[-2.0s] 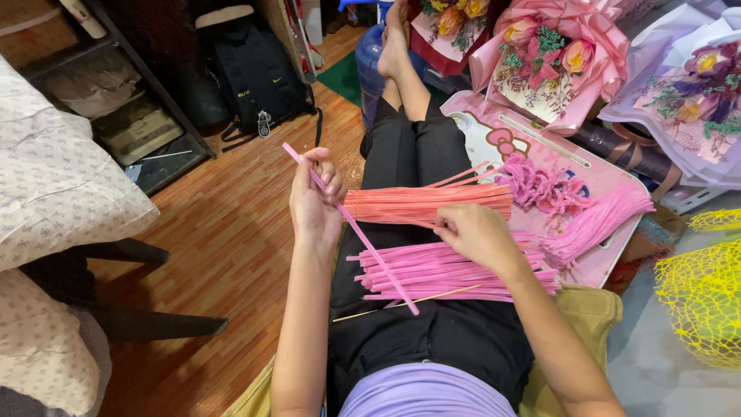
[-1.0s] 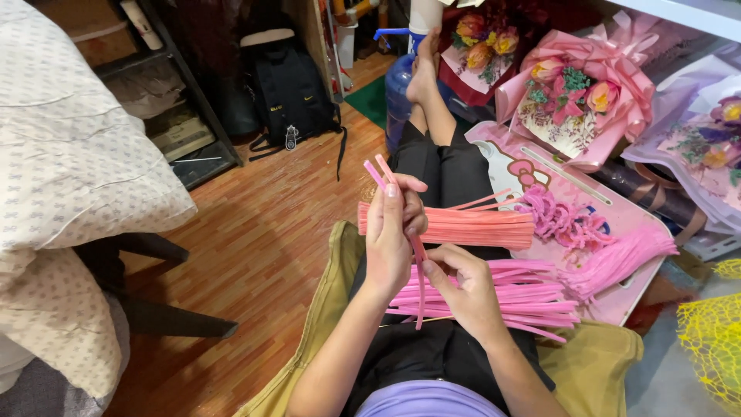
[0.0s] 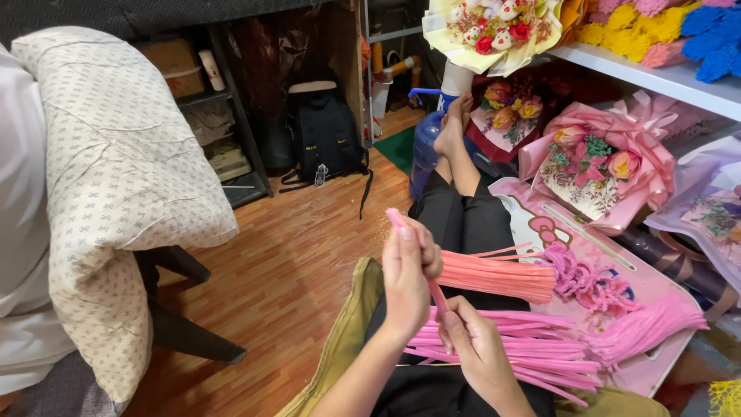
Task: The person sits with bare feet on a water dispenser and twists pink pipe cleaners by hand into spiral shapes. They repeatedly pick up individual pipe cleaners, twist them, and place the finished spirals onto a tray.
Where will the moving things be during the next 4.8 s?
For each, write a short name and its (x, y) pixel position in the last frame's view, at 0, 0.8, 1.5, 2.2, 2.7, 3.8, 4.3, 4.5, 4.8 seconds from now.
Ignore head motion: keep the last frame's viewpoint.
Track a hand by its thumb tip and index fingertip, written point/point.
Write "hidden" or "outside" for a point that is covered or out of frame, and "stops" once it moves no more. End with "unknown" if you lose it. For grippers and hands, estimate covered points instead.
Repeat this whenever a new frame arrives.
pink pipe cleaner: (434, 291) (404, 275) (410, 289) (410, 296) (409, 297) (442, 310) (484, 340) (485, 328) (487, 320)
coral pipe cleaner: (438, 291) (406, 272) (413, 286) (414, 293) (413, 294) (445, 309) (496, 329) (493, 327) (495, 321)
left hand: (403, 226)/(425, 250) (310, 223)/(328, 230) (340, 216)/(351, 225) (346, 215)/(358, 218) (340, 215)/(357, 210) (428, 217)/(434, 240) (492, 270)/(515, 275) (507, 288)/(515, 268) (501, 273)/(516, 258)
right hand: (445, 313)/(436, 327) (484, 330)/(484, 325) (477, 367)/(471, 361) (467, 379)/(466, 373) (467, 379)/(464, 375) (509, 369)/(496, 359) (498, 266)/(499, 265) (497, 262)/(497, 262) (494, 261)/(493, 255)

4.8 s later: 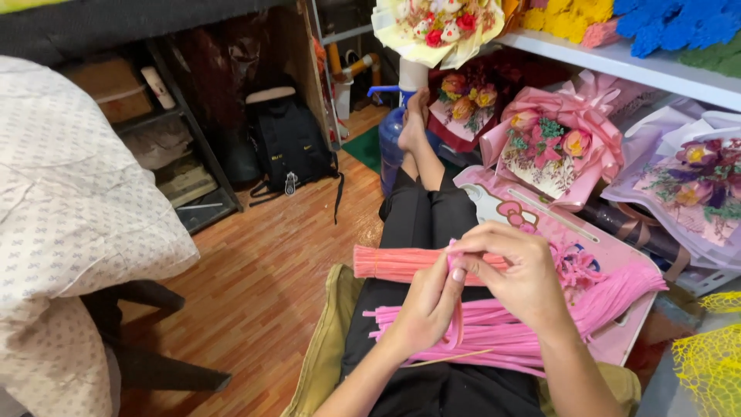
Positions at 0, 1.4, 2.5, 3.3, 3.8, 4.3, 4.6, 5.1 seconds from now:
pink pipe cleaner: (453, 319) (460, 318) (443, 333) (383, 274) (385, 291) (385, 285) (389, 287) (389, 290)
coral pipe cleaner: (460, 319) (464, 318) (451, 325) (385, 269) (390, 286) stops
left hand: (461, 269)/(475, 252) (466, 280)/(481, 268) (450, 264)/(470, 266) (323, 239)/(347, 250) (320, 239)/(343, 250) (314, 245)/(340, 262) (321, 247)/(344, 259) (321, 253)/(343, 269)
right hand: (452, 259)/(450, 253) (463, 263)/(473, 256) (444, 254)/(442, 247) (427, 296)/(418, 291) (403, 312)/(414, 309) (413, 299)/(413, 288) (420, 297)/(420, 290) (420, 296)/(429, 272)

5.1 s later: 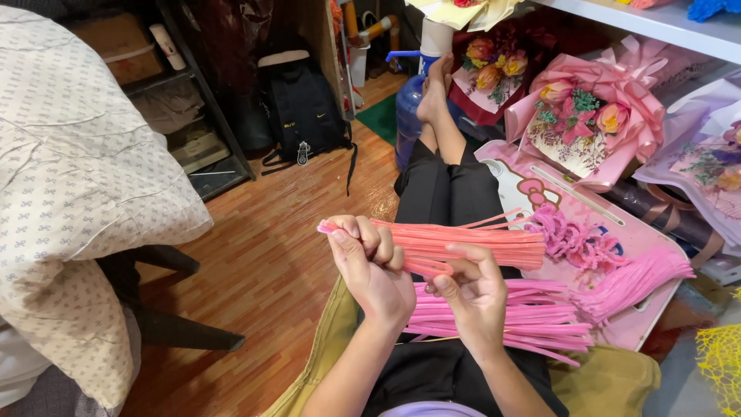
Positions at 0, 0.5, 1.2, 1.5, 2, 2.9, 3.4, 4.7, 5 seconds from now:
pink pipe cleaner: (406, 269) (407, 272) (400, 274) (407, 271) (408, 267) (454, 279) (466, 283) (494, 264) (473, 263)
coral pipe cleaner: (411, 264) (411, 270) (403, 270) (410, 267) (411, 264) (459, 280) (472, 286) (499, 264) (477, 260)
left hand: (336, 227)/(358, 245) (336, 237)/(358, 249) (328, 225)/(350, 241) (340, 217)/(362, 231) (346, 207)/(370, 221) (455, 228)/(465, 243) (475, 231)/(492, 245) (504, 264)/(508, 278) (456, 237)/(465, 254)
right hand: (438, 276)/(448, 251) (428, 280)/(421, 299) (420, 284)/(426, 308) (426, 283)/(425, 308) (428, 299)/(416, 303) (460, 286)/(454, 285) (460, 280)/(462, 272) (487, 270)/(492, 287) (503, 271)/(511, 256)

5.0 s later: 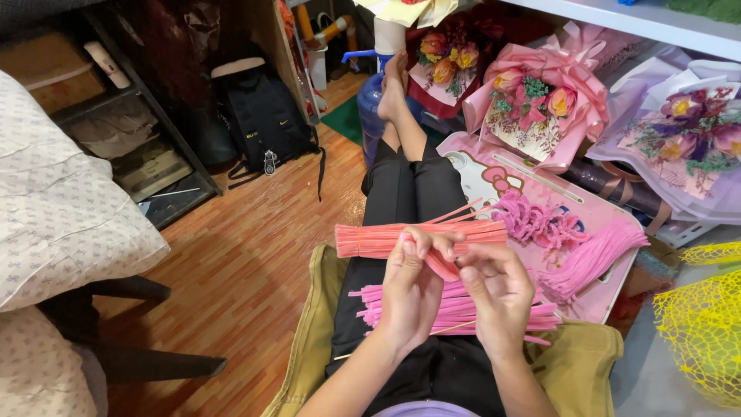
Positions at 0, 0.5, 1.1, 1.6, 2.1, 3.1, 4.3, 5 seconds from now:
pink pipe cleaner: (434, 264) (432, 265) (422, 263) (416, 257) (416, 245) (443, 244) (453, 255) (447, 240)
coral pipe cleaner: (438, 261) (435, 264) (425, 262) (420, 256) (421, 242) (451, 242) (456, 250) (453, 239)
left hand: (413, 241)/(424, 257) (413, 254)/(424, 270) (396, 244)/(411, 260) (408, 250)/(428, 268) (437, 244)/(451, 254) (467, 252)/(468, 247) (439, 235)/(463, 238) (449, 233)/(460, 226)
right hand: (464, 268)/(471, 252) (457, 269)/(461, 267) (445, 263)/(442, 265) (450, 260)/(443, 279) (446, 261)/(437, 261) (479, 254)/(464, 275) (463, 258)/(466, 249) (470, 245)/(471, 243)

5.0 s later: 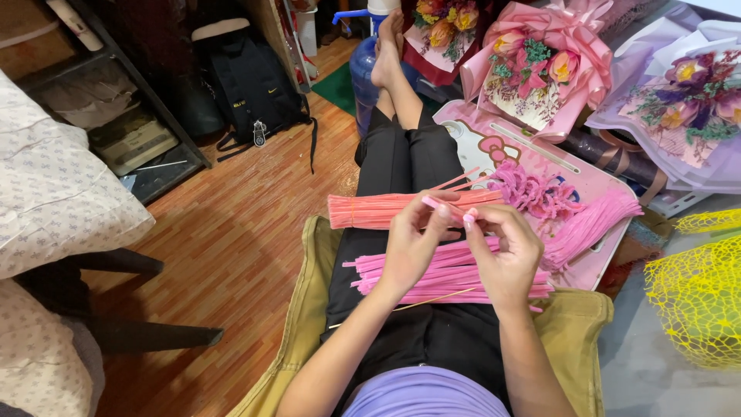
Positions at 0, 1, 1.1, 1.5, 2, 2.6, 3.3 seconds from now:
pink pipe cleaner: (446, 211) (402, 195) (393, 194) (353, 182) (333, 177) (402, 204) (456, 239)
coral pipe cleaner: (452, 210) (406, 190) (397, 187) (354, 177) (335, 169) (405, 199) (459, 232)
pink pipe cleaner: hidden hidden (445, 247) (427, 244) (445, 235) (427, 227) (480, 190)
left hand: (448, 204)/(459, 196) (401, 184)/(406, 187) (390, 181)/(394, 184) (365, 171)/(369, 178) (340, 168)/(351, 158) (417, 196)/(422, 188) (460, 229)/(466, 222)
right hand: (469, 216)/(470, 214) (432, 260)/(430, 251) (432, 258)/(431, 252) (440, 249)/(433, 236) (472, 235)/(467, 232) (444, 262)/(455, 251) (470, 223)/(488, 227)

